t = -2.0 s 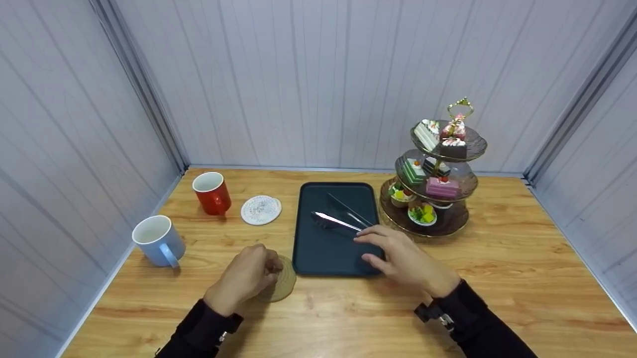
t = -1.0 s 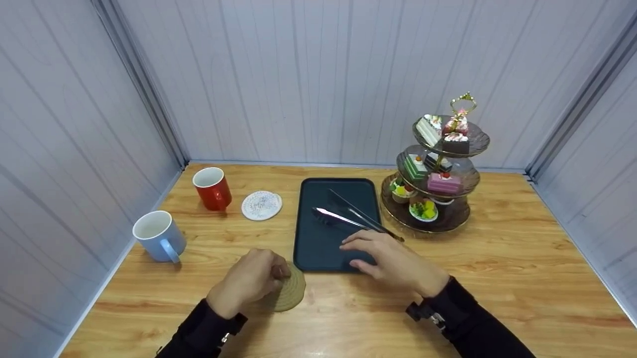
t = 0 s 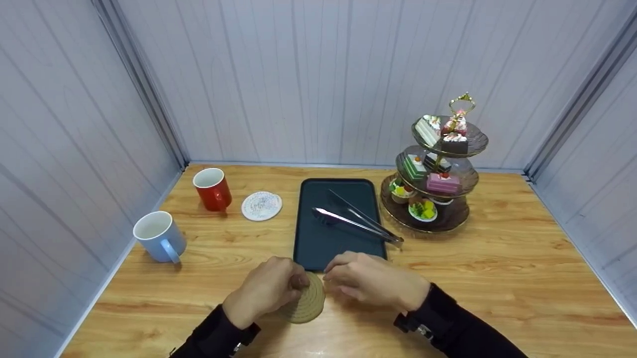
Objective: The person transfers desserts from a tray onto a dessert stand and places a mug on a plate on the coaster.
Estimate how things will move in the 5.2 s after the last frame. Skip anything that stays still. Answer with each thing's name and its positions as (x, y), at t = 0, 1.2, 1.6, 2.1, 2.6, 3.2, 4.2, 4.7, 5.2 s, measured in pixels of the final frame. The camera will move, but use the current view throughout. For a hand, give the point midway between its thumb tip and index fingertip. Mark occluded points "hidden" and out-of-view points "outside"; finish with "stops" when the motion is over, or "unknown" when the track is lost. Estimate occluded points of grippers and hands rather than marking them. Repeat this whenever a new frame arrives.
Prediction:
round woven tan coaster: (304, 298) (330, 299) (337, 299) (341, 299) (349, 298) (364, 298) (395, 293) (411, 282) (426, 272)
left hand: (297, 290) (317, 292) (324, 293) (325, 295) (327, 296) (341, 299) (336, 285) (319, 271) (303, 258)
right hand: (328, 284) (338, 298) (342, 300) (349, 300) (359, 300) (372, 298) (403, 294) (421, 283) (435, 270)

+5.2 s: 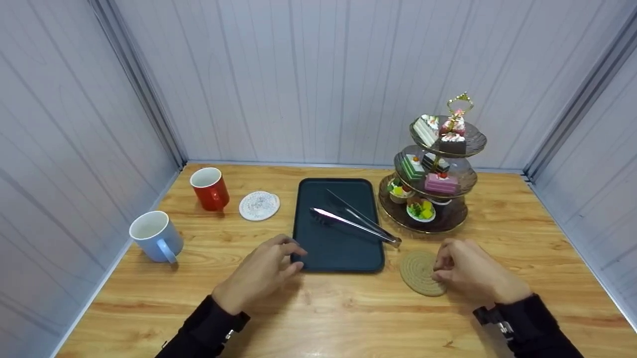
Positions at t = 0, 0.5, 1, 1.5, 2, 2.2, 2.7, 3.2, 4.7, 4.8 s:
round woven tan coaster: (423, 272) (433, 263) (443, 257) (454, 253) (465, 255) (466, 254) (478, 254) stops
left hand: (300, 258) (280, 244) (262, 234) (237, 216) (220, 201) (216, 197) (207, 189) (204, 188) stops
right hand: (433, 271) (444, 265) (455, 261) (470, 260) (479, 262) (478, 257) (464, 240) (450, 236) (410, 232) (407, 232)

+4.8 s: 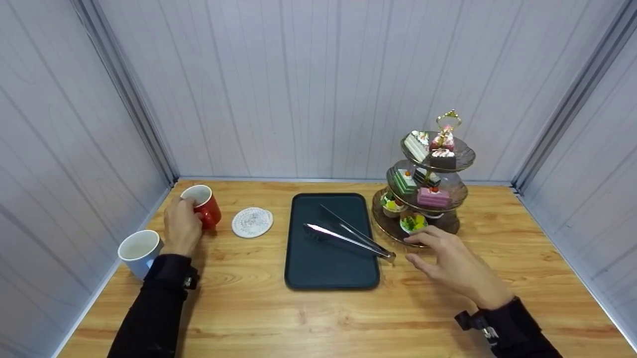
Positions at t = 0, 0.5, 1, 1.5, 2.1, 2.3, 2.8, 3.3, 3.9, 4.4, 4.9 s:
red mug: (202, 205) (202, 208) (209, 207) (216, 208) (233, 207) (238, 208) (255, 210) (270, 212) (291, 214) (308, 217) (319, 218)
left hand: (194, 209) (191, 212) (197, 209) (204, 212) (219, 215) (225, 217) (241, 219) (254, 222) (275, 224) (294, 225) (304, 228)
right hand: (402, 248) (395, 248) (388, 248) (377, 246) (367, 245) (365, 245) (356, 245) (346, 245) (335, 246) (326, 247) (317, 251)

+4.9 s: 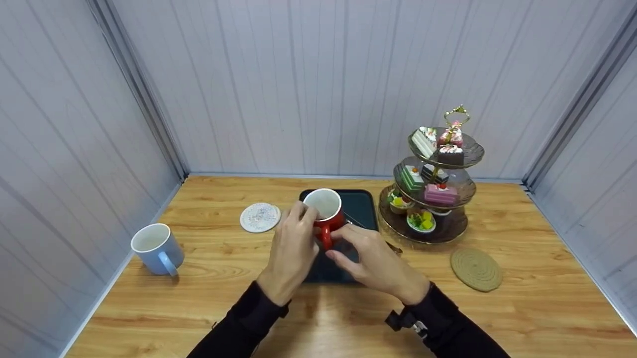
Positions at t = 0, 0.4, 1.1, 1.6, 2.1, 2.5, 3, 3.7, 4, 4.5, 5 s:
red mug: (325, 213) (326, 214) (332, 217) (334, 218) (341, 223) (353, 222) (366, 223) (389, 224) (398, 224) (411, 226) (424, 229)
left hand: (311, 223) (313, 225) (320, 230) (327, 229) (332, 230) (323, 225) (311, 226) (293, 226) (285, 226) (272, 227) (263, 227)
right hand: (323, 246) (323, 246) (324, 249) (332, 246) (347, 243) (361, 241) (377, 241) (402, 240) (411, 240) (427, 242) (445, 244)

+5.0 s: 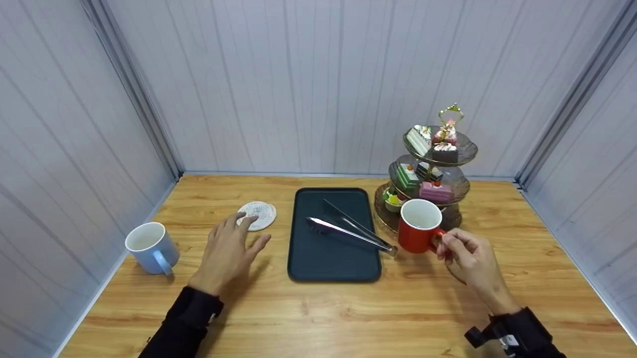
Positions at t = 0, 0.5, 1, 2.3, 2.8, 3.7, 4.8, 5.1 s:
red mug: (419, 226) (431, 230) (446, 233) (475, 247) stops
left hand: (259, 225) (252, 222) (246, 219) (240, 216) (241, 217) (243, 217) (256, 218) (259, 222)
right hand: (440, 240) (456, 242) (475, 242) (508, 248) (507, 254) (494, 227) (455, 220) (442, 224)

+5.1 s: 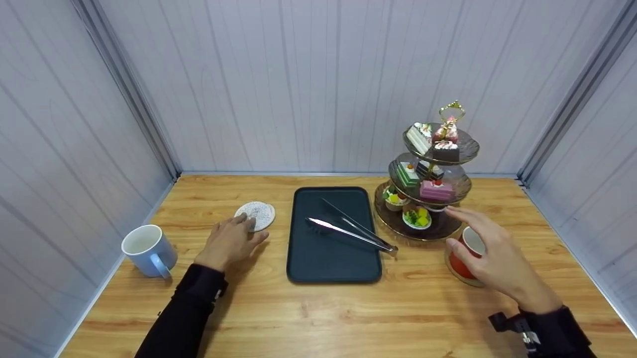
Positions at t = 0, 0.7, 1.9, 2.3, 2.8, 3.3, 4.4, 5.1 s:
round white patterned coaster: (256, 216) (255, 218) (254, 238) (251, 249) (252, 260) (255, 273) (272, 299) (295, 312)
left hand: (257, 223) (256, 229) (245, 249) (240, 259) (239, 271) (241, 282) (254, 310) (277, 322)
right hand: (443, 224) (425, 228) (399, 241) (392, 242) (378, 248) (365, 252) (346, 268) (342, 281)

